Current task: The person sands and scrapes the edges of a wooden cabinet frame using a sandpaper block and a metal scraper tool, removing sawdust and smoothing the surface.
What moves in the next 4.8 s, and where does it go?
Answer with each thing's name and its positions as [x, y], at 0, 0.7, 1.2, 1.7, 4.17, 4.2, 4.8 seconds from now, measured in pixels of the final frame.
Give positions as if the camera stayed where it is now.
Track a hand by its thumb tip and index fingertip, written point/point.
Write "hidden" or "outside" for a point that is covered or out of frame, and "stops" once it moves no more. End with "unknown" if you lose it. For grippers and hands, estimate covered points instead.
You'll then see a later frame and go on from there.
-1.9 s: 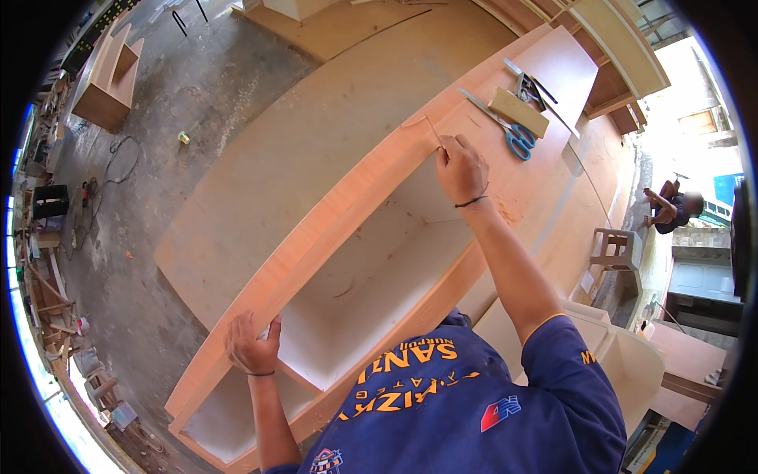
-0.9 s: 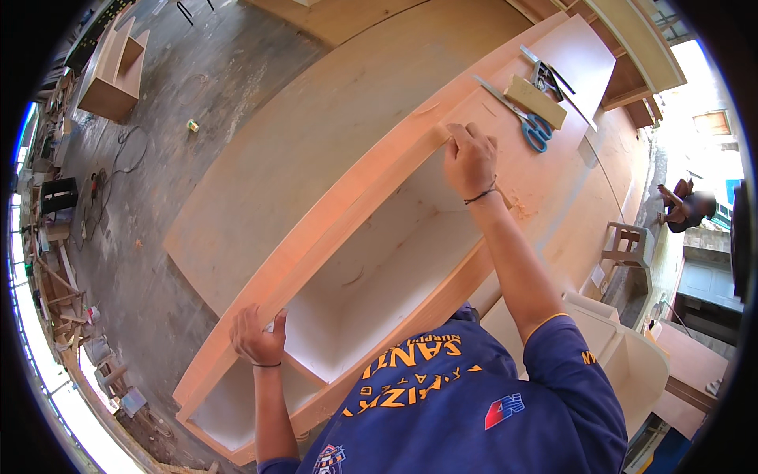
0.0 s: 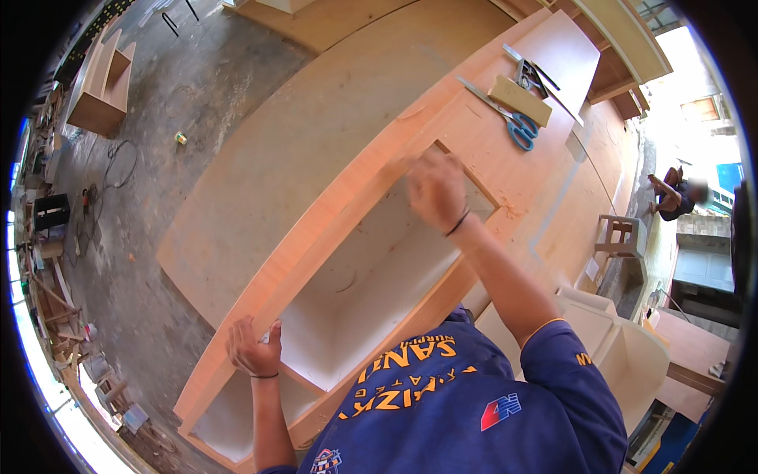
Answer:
right hand: [416, 172]/[404, 162] [404, 192]/[391, 184] [407, 192]/[394, 184] [414, 185]/[404, 172] [410, 181]/[395, 170] [402, 192]/[386, 181] [405, 195]/[388, 184]

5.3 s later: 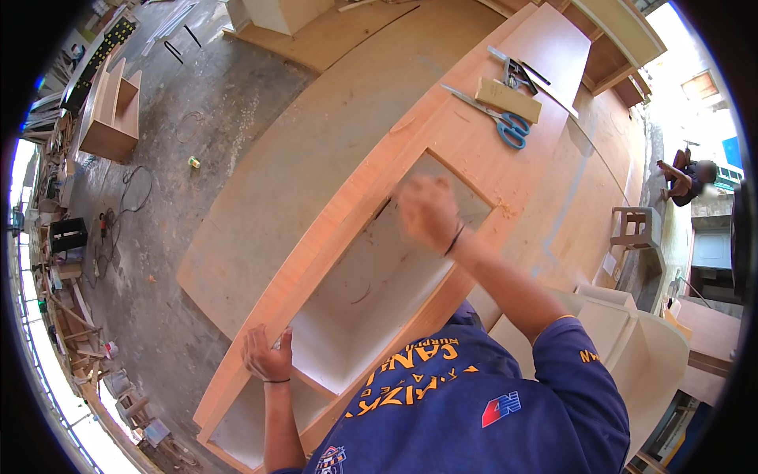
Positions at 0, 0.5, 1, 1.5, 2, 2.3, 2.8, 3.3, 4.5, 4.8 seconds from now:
flat metal scraper blade: hidden hidden hidden [394, 176] [426, 149] hidden hidden hidden hidden [429, 146]
right hand: [411, 196]/[395, 185] [425, 167]/[414, 155] [421, 177]/[404, 166] [414, 179]/[394, 170] [442, 157]/[429, 139] [411, 190]/[396, 176] [411, 188]/[394, 177] [425, 165]/[409, 153] [408, 187]/[394, 176] [438, 153]/[430, 137]

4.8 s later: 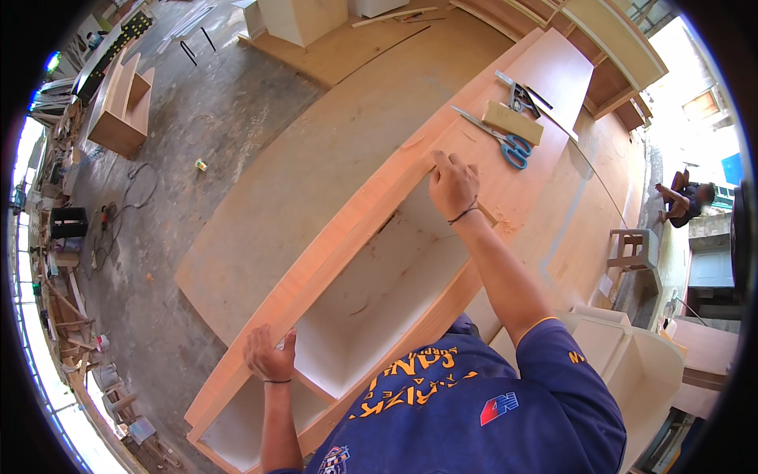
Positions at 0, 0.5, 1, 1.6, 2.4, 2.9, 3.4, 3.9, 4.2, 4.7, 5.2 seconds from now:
flat metal scraper blade: [432, 164] [427, 171] [428, 170] [395, 197] [506, 117] [490, 93] [410, 181] [416, 165] [421, 168] [416, 161] [396, 181]
left hand: [294, 329]/[267, 327] [295, 328]/[268, 326] [298, 322]/[273, 322] [334, 289]/[305, 270] [402, 204]/[363, 203] [430, 175]/[392, 177] [410, 274]/[396, 285] [404, 284]/[392, 295] stops
right hand: [440, 171]/[434, 155] [435, 180]/[426, 167] [433, 179]/[424, 164] [406, 212]/[395, 199] [517, 134]/[503, 122] [495, 104]/[486, 99] [413, 161]/[410, 182] [412, 146]/[414, 165] [411, 146]/[417, 165] [413, 141]/[417, 160] [395, 156]/[398, 179]

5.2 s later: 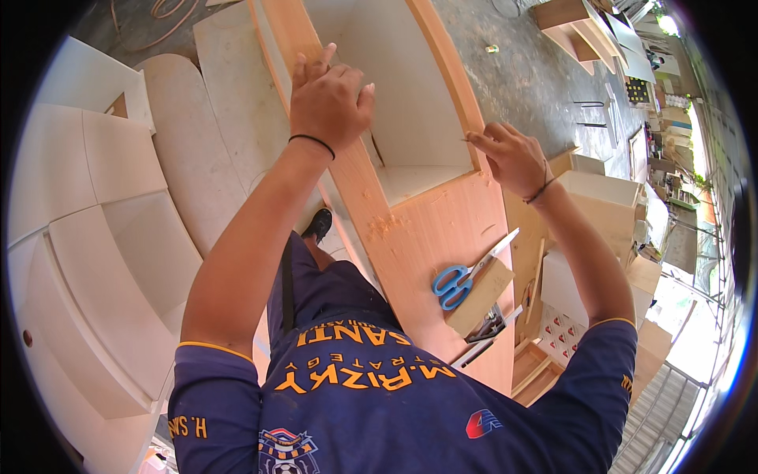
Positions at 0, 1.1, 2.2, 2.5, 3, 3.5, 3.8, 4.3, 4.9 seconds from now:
flat metal scraper blade: [468, 140] [470, 145] [476, 171] [477, 174] [475, 154] [481, 166] [480, 166] [470, 139] [478, 172]
right hand: [492, 151]/[472, 140] [493, 155]/[473, 141] [496, 176]/[477, 164] [495, 178]/[477, 168] [496, 163]/[477, 151] [500, 171]/[478, 160] [500, 170]/[477, 158] [490, 157]/[472, 144] [497, 179]/[479, 169]

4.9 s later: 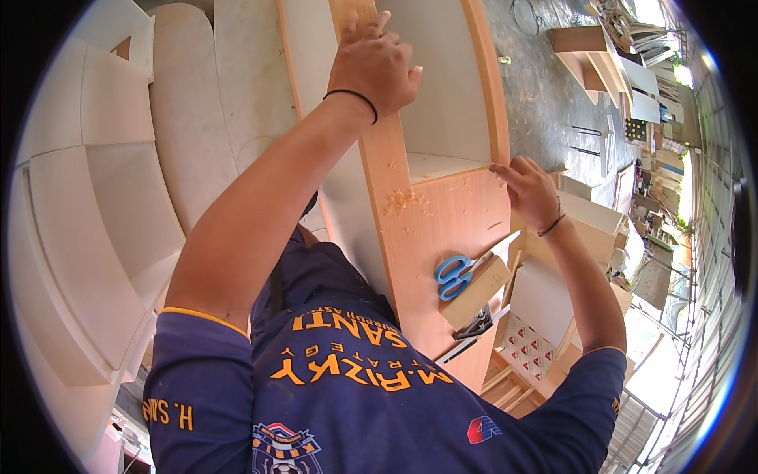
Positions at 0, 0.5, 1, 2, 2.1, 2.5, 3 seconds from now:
flat metal scraper blade: [491, 168] [493, 149] [475, 187] [472, 368] [468, 370] [488, 355] [484, 358]
left hand: [413, 66]/[393, 58] [409, 64]/[391, 55] [409, 69]/[391, 59] [430, 65]/[455, 43] [429, 73]/[457, 53] [455, 105]/[473, 85] [496, 106]/[457, 72]
right hand: [508, 179]/[493, 165] [511, 164]/[494, 148] [494, 208]/[479, 182] [469, 369]/[477, 364] [467, 371]/[473, 367] [483, 355]/[492, 351] [481, 358]/[490, 352]

